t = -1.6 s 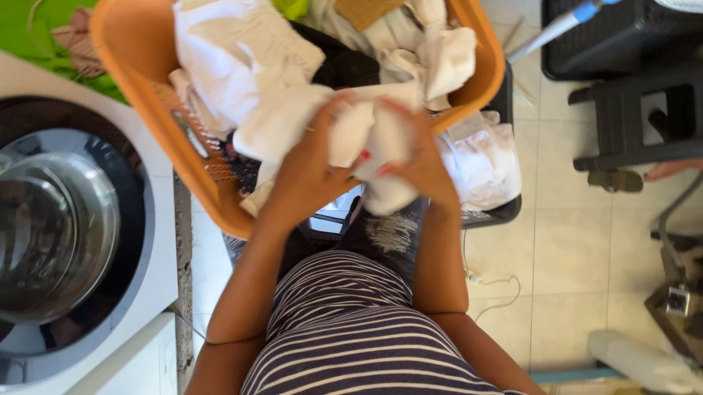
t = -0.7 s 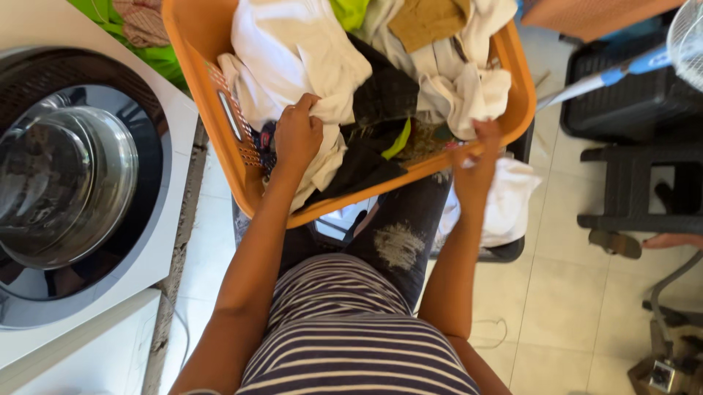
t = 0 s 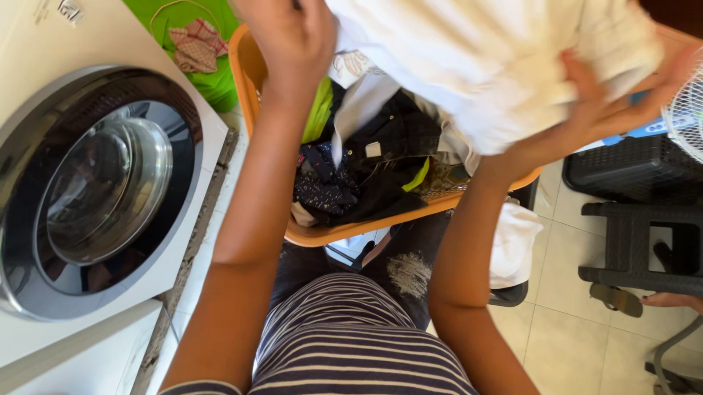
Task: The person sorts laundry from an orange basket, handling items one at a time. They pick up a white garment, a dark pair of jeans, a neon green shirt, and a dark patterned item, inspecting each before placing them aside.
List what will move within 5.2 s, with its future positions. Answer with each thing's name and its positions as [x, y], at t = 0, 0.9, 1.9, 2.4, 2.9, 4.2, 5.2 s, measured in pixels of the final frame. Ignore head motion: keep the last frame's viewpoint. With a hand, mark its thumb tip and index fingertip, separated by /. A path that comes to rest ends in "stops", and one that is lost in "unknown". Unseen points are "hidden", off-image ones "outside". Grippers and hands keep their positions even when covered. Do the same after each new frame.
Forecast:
cream embroidered trousers: [483, 55] [396, 100] [395, 133] [358, 154] [410, 137] [356, 155] [356, 125]
right hand: [513, 89]/[552, 68] [420, 161]/[446, 129] [438, 151]/[447, 129] [394, 163]/[398, 143] [429, 155]/[440, 138] [384, 162]/[388, 141] [412, 159]/[413, 142]

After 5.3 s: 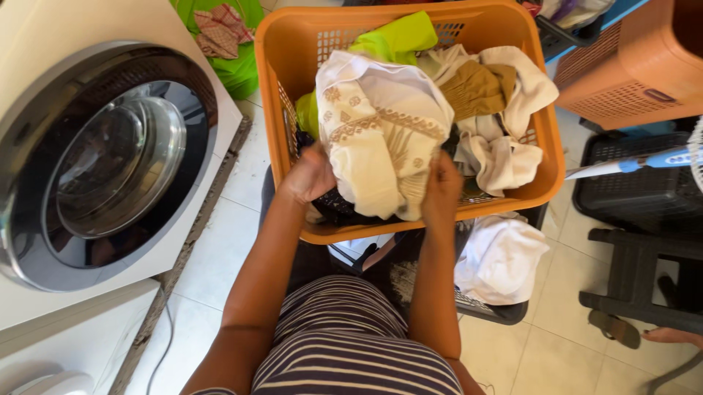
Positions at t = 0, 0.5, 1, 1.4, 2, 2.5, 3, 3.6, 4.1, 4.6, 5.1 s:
cream embroidered trousers: [380, 132] [374, 113] [373, 135] [341, 145] [348, 136] [350, 139] [361, 130] [301, 91] [338, 93] [362, 118] [369, 140]
left hand: [324, 148]/[347, 124] [257, 117]/[264, 100] [281, 117]/[276, 117] [283, 142]/[236, 110] [306, 111]/[303, 87] [310, 116]/[302, 87] [312, 102]/[312, 51] [341, 135]/[334, 46] [386, 150]/[380, 106] [359, 126]/[363, 104] [363, 146]/[359, 130]
right hand: [434, 161]/[427, 151] [530, 176]/[523, 150] [514, 181]/[526, 183] [425, 164]/[452, 144] [338, 189]/[338, 171] [426, 136]/[426, 129] [416, 161]/[410, 143] [369, 117]/[375, 102] [404, 131]/[409, 108] [399, 134]/[425, 101] [434, 152]/[411, 138]

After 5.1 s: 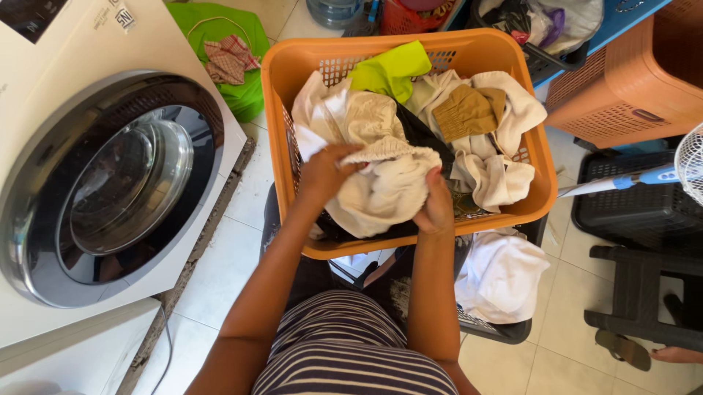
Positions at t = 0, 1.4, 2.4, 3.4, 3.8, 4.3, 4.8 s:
cream embroidered trousers: [368, 159] [391, 137] [400, 158] [363, 147] [370, 158] [343, 163] [366, 162]
left hand: [363, 165]/[359, 150] [357, 146]/[367, 148] [337, 129]/[315, 97] [303, 131]/[334, 125] [282, 116]/[305, 111] [288, 120]/[322, 120] [265, 118]/[271, 109]
right hand: [431, 170]/[409, 158] [404, 173]/[415, 157] [428, 156]/[444, 140] [409, 166]/[430, 152] [497, 165]/[487, 151] [432, 168]/[442, 153] [498, 163]/[486, 145]

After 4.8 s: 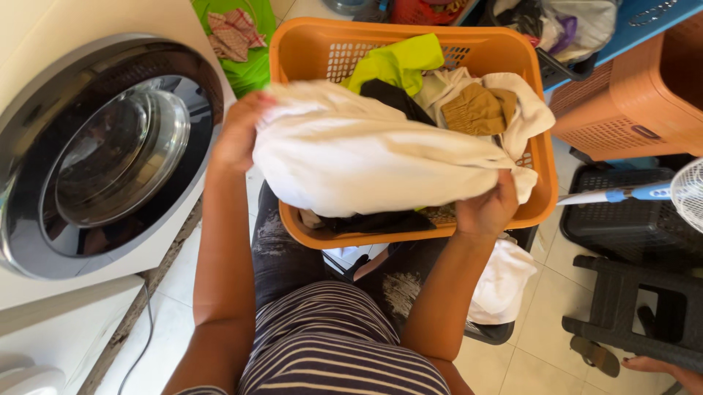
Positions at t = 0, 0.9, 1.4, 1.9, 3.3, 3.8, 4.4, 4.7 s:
cream embroidered trousers: [368, 154] [385, 147] [440, 144] [441, 137] [392, 132] [527, 229] [494, 278] [494, 278]
dark grey jeans: [393, 104] [393, 104] [393, 104] [393, 104] [393, 104] [393, 104] [393, 104] [398, 155]
navy speckled garment: [341, 207] [341, 207] [341, 207] [341, 207] [341, 207] [341, 207] [332, 186] [342, 193]
left hand: [269, 99]/[274, 90] [336, 115]/[353, 117] [363, 197]/[363, 138] [392, 163]/[382, 101] [364, 163]/[323, 114] [334, 177]/[317, 158] [324, 163]/[325, 148] [333, 168]/[336, 159]
right hand: [500, 166]/[490, 147] [467, 134]/[482, 125] [521, 161]/[528, 159] [414, 198]/[471, 166] [419, 203]/[466, 175] [515, 256]/[549, 257] [555, 319]/[576, 315] [427, 191]/[439, 159]

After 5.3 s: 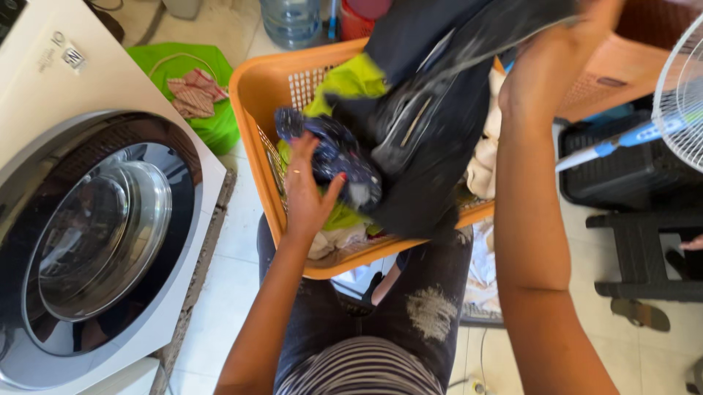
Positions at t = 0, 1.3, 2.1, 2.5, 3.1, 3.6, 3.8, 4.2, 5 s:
dark grey jeans: [439, 110] [393, 176] [373, 165] [350, 160] [403, 106] [399, 127] [361, 155] [389, 142] [389, 175]
navy speckled garment: [335, 156] [332, 233] stops
left hand: [342, 175]/[317, 141] [335, 139]/[331, 128] [298, 134]/[321, 132] [295, 131]/[319, 125] [349, 145]/[328, 127] [316, 137]/[329, 130] [308, 141]/[326, 131] [323, 140]/[313, 120] [318, 139]/[305, 107]
right hand: [546, 21]/outside [449, 137]/[431, 120] [436, 111]/[447, 93] [373, 181]/[366, 148] [370, 122]/[379, 135] [521, 124]/[526, 129] [429, 168]/[444, 150] [455, 101]/[444, 114] [469, 101]/[496, 65]

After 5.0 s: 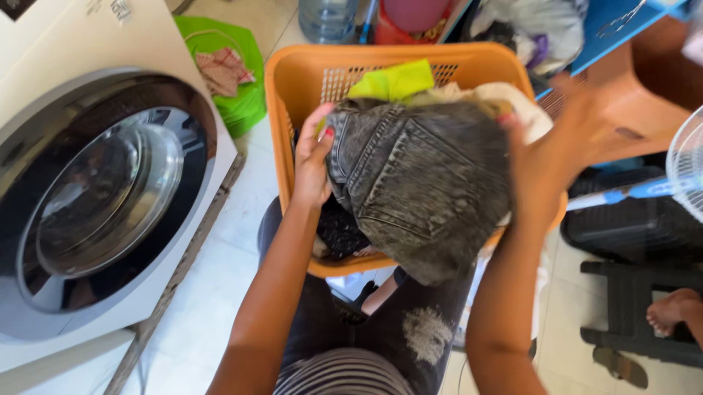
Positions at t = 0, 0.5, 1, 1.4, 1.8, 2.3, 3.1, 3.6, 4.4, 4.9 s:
dark grey jeans: [420, 181] [403, 169] [465, 136] [487, 136] [385, 131] [453, 124] [480, 134] [353, 149] [376, 158] [418, 53]
left hand: [338, 138]/[331, 104] [376, 165]/[338, 106] [450, 213]/[439, 99] [429, 196]/[427, 123] [365, 51]/[358, 24] [334, 85]/[288, 34] [323, 178]/[333, 138] [310, 123]/[308, 103] [320, 113]/[321, 127] outside
right hand: [498, 125]/[533, 94] [463, 127]/[450, 128] [466, 160]/[475, 139] [581, 89]/[572, 91] [440, 161]/[446, 149] [518, 124]/[538, 109] [624, 124]/[640, 121] [388, 182]/[403, 151] [411, 171]/[409, 164] [483, 70]/[511, 16]

